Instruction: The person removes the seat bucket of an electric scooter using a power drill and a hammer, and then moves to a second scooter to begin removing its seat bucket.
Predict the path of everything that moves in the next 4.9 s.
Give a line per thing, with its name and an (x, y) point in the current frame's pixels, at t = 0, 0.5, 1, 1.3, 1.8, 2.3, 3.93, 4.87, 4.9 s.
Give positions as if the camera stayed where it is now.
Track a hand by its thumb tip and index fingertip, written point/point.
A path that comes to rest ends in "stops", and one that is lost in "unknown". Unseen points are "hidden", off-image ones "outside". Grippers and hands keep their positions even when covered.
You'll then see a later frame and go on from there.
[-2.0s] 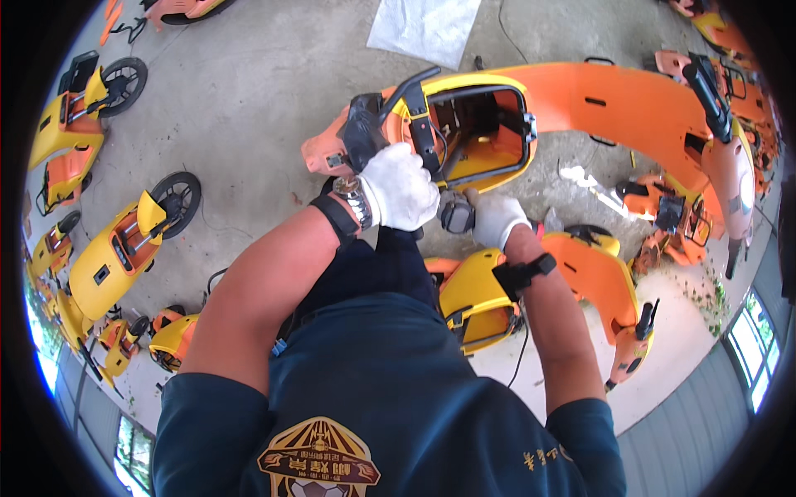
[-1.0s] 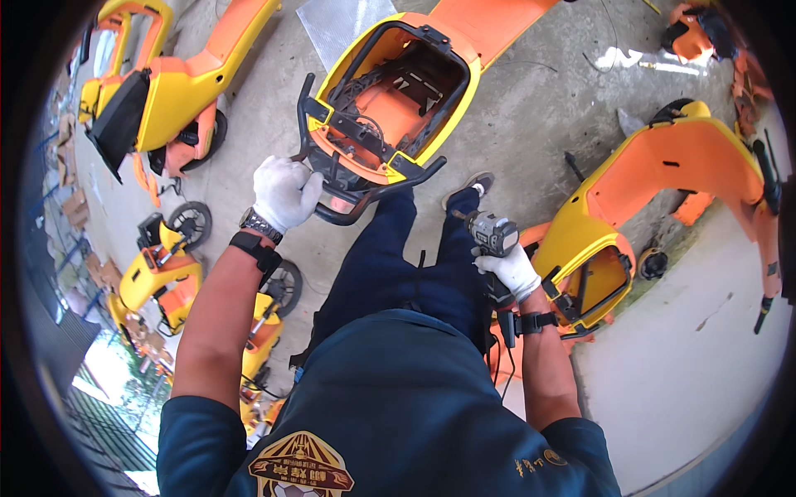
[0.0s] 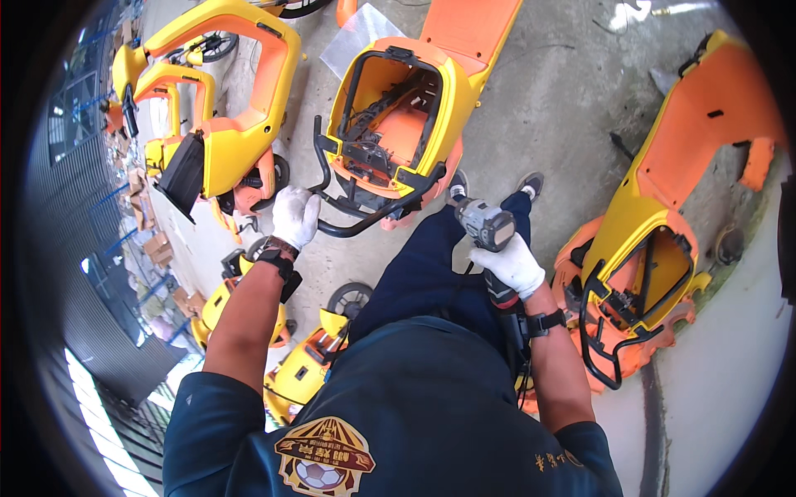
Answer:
gray cordless power drill: (490, 234) (457, 182) (455, 184) (453, 182) (444, 189) (447, 169) (441, 125) (432, 97) (433, 95)
left hand: (316, 201)/(311, 202) (340, 196)/(334, 206) (343, 196)/(338, 204) (343, 194)/(336, 204) (344, 196)/(338, 208) (344, 187)/(340, 196) (334, 172)/(320, 178) (421, 190)/(424, 189) (430, 183)/(432, 182)
right hand: (472, 253)/(474, 236) (442, 206)/(447, 195) (446, 213)/(455, 200) (444, 212)/(453, 202) (453, 193)/(453, 175) (450, 191)/(455, 162) (457, 134)/(425, 122) (455, 105)/(439, 98) (455, 101)/(438, 95)

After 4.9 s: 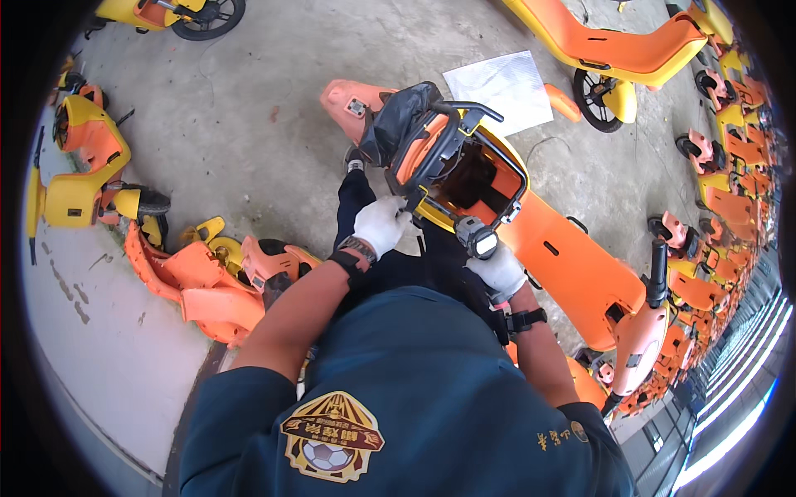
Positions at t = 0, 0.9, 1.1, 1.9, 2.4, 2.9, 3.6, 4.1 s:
gray cordless power drill: (478, 239) (515, 254) (514, 253) (520, 248) (521, 247) (526, 246) (522, 235) (516, 242)
left hand: (407, 213)/(403, 206) (410, 191)/(404, 191) (414, 189)/(403, 192) (418, 181)/(409, 191) (425, 182)/(413, 189) (417, 197)/(416, 201) (410, 213)/(413, 219) (425, 209)/(422, 222)
right hand: (471, 262)/(475, 237) (514, 274)/(516, 243) (513, 273)/(516, 243) (518, 269)/(520, 241) (521, 268)/(524, 253) (525, 271)/(525, 249) (523, 258)/(519, 234) (517, 265)/(515, 238)

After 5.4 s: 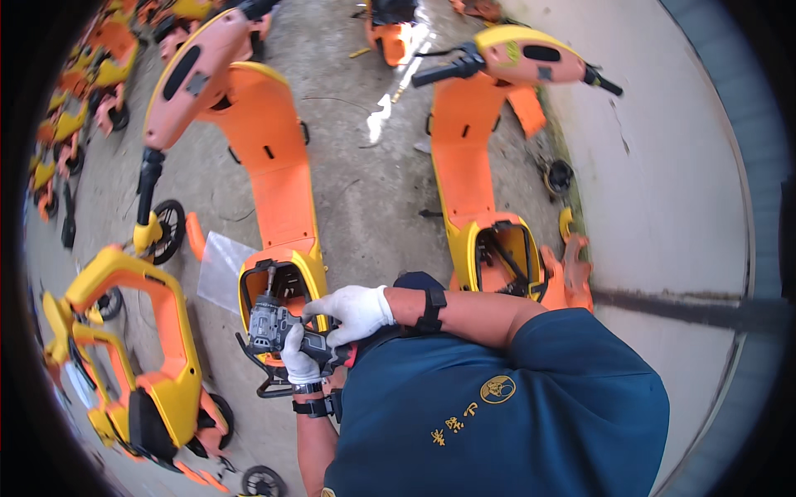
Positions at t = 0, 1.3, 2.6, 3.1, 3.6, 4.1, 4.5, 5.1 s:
gray cordless power drill: (280, 331) (337, 406) (408, 464) (398, 473) (397, 475) outside outside outside
left hand: (293, 326)/(300, 316) (358, 418)/(343, 409) (430, 466)/(424, 465) (414, 471)/(409, 469) (399, 471)/(400, 469) (346, 491)/(347, 489) (294, 492)/(295, 491) (243, 485)/(244, 484)
right hand: (336, 343)/(308, 313) (536, 286)/(533, 277) (438, 293)/(436, 290) (397, 379)/(393, 370) (324, 409)/(327, 400) (183, 454)/(182, 444) (165, 446)/(160, 436) (166, 426)/(168, 424)

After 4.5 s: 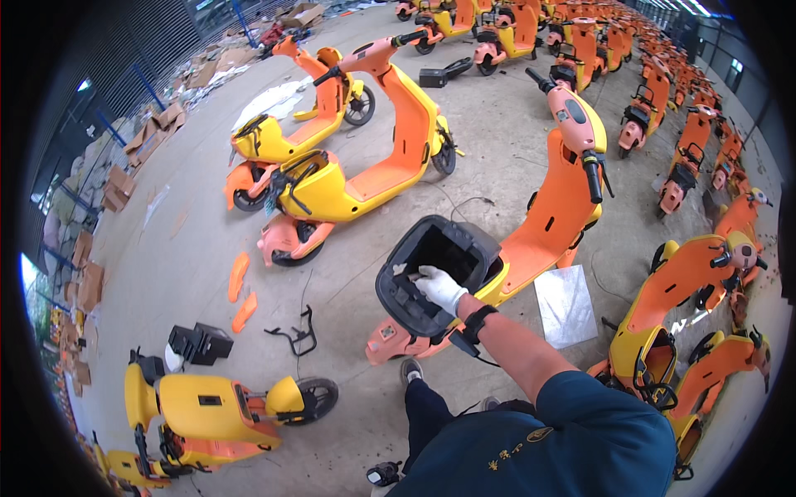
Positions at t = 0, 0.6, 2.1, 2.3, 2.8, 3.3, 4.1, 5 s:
gray cordless power drill: (383, 475) (334, 425) (437, 377) (491, 394) (543, 410) (555, 438) (658, 388) (656, 387)
metal hammer: hidden hidden outside outside outside outside (676, 425) (671, 404)
left hand: (401, 470)/(396, 468) (353, 402)/(351, 400) (419, 394)/(418, 386) (477, 410)/(474, 399) (535, 428)/(532, 415) (555, 456)/(548, 443) (662, 399)/(657, 388) (662, 394)/(654, 384)
right hand: (415, 286)/(414, 274) (437, 284)/(437, 285) outside outside outside outside (676, 435)/(674, 426) (675, 411)/(669, 404)

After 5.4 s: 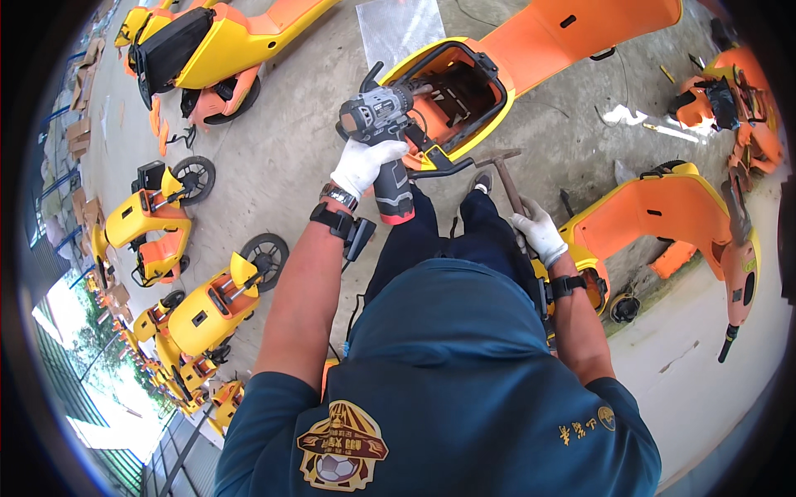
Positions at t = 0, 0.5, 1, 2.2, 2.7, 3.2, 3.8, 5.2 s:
gray cordless power drill: (379, 127) (384, 125) (386, 124) (390, 96) (382, 97) (386, 106) (406, 117) (457, 141)
metal hammer: (512, 194) (519, 196) (520, 198) (430, 221) (405, 228) (405, 227) (528, 217) (364, 40)
left hand: (402, 148)/(400, 126) (407, 148)/(403, 126) (409, 148)/(407, 132) (403, 124)/(408, 101) (399, 130)/(401, 102) (406, 139)/(409, 109) (425, 144)/(429, 119) (453, 161)/(437, 150)
right hand: (513, 218)/(515, 200) (517, 215)/(522, 200) (519, 225)/(526, 206) (427, 252)/(437, 250) (414, 257)/(424, 248) (407, 255)/(417, 243) (539, 253)/(543, 252) (374, 32)/(373, 32)

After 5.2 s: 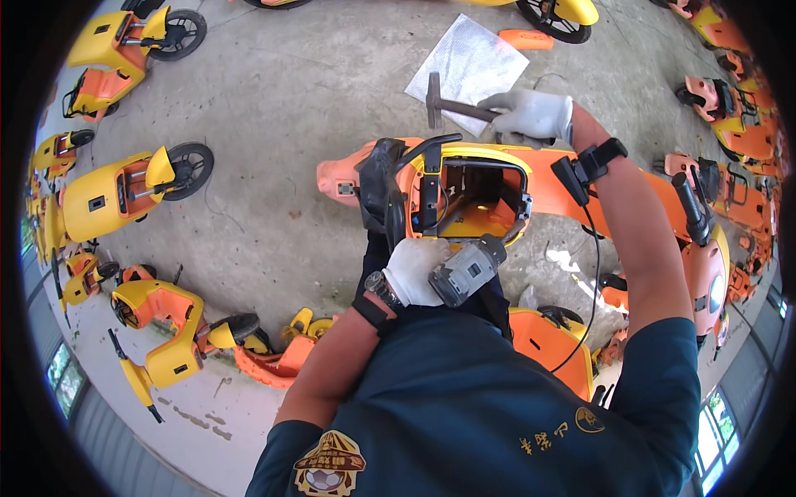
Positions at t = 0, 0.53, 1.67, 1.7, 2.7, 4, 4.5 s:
gray cordless power drill: (466, 272) (454, 255) (396, 318) (395, 320) (420, 322) (525, 259) (531, 257)
metal hammer: (475, 113) (520, 125) (551, 258) (546, 251) (466, 186) (476, 205) (476, 205)
left hand: (452, 286)/(445, 263) (453, 277)/(447, 256) (419, 332)/(406, 308) (421, 335)/(408, 310) (446, 334)/(426, 307) (443, 259)/(443, 248) (425, 247)/(426, 237)
right hand: (495, 128)/(485, 108) (534, 182)/(529, 150) (541, 269)/(546, 259) (540, 265)/(545, 254) (491, 194)/(486, 181) (532, 292)/(514, 268) (540, 287)/(522, 262)

